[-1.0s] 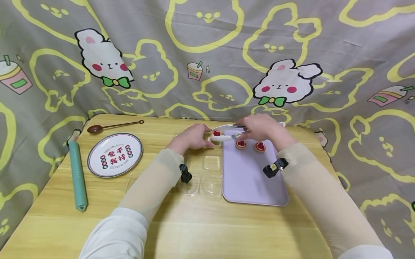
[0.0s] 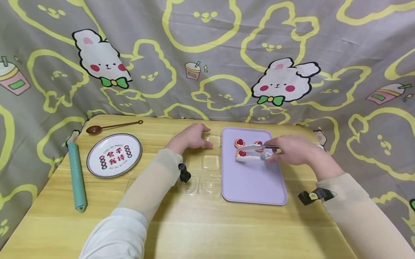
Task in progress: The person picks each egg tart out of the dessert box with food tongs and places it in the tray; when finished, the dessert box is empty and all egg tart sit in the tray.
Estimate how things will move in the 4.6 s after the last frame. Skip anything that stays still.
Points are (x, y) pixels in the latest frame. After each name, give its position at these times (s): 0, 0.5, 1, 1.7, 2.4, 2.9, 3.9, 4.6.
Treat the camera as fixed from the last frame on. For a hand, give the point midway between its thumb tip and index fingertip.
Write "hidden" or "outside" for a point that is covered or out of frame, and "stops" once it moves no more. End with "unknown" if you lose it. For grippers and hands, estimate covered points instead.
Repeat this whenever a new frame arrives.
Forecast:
white-tipped metal food tongs: (258, 152) (259, 155) (260, 148) (241, 139) (226, 137) (209, 132) (194, 130) (195, 131)
left hand: (212, 138) (212, 137) (211, 136) (184, 134) (180, 137) stops
right hand: (266, 155) (266, 157) (268, 151) (247, 141) (232, 137) (213, 133) (199, 130) (200, 131)

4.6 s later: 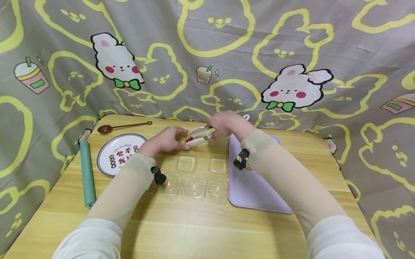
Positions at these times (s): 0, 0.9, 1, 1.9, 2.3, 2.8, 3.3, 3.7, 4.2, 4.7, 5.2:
white-tipped metal food tongs: (204, 134) (210, 133) (212, 133) (262, 145) (283, 156) (293, 166) (295, 166) (299, 166) (305, 160) (314, 157) (310, 162)
egg tart with red topping: (190, 140) (194, 136) (196, 136) (242, 143) (259, 153) (270, 165) stops
right hand: (209, 134) (219, 137) (221, 137) (272, 147) (292, 159) (301, 172) (304, 172) (309, 171) (311, 168) (319, 169) (317, 174)

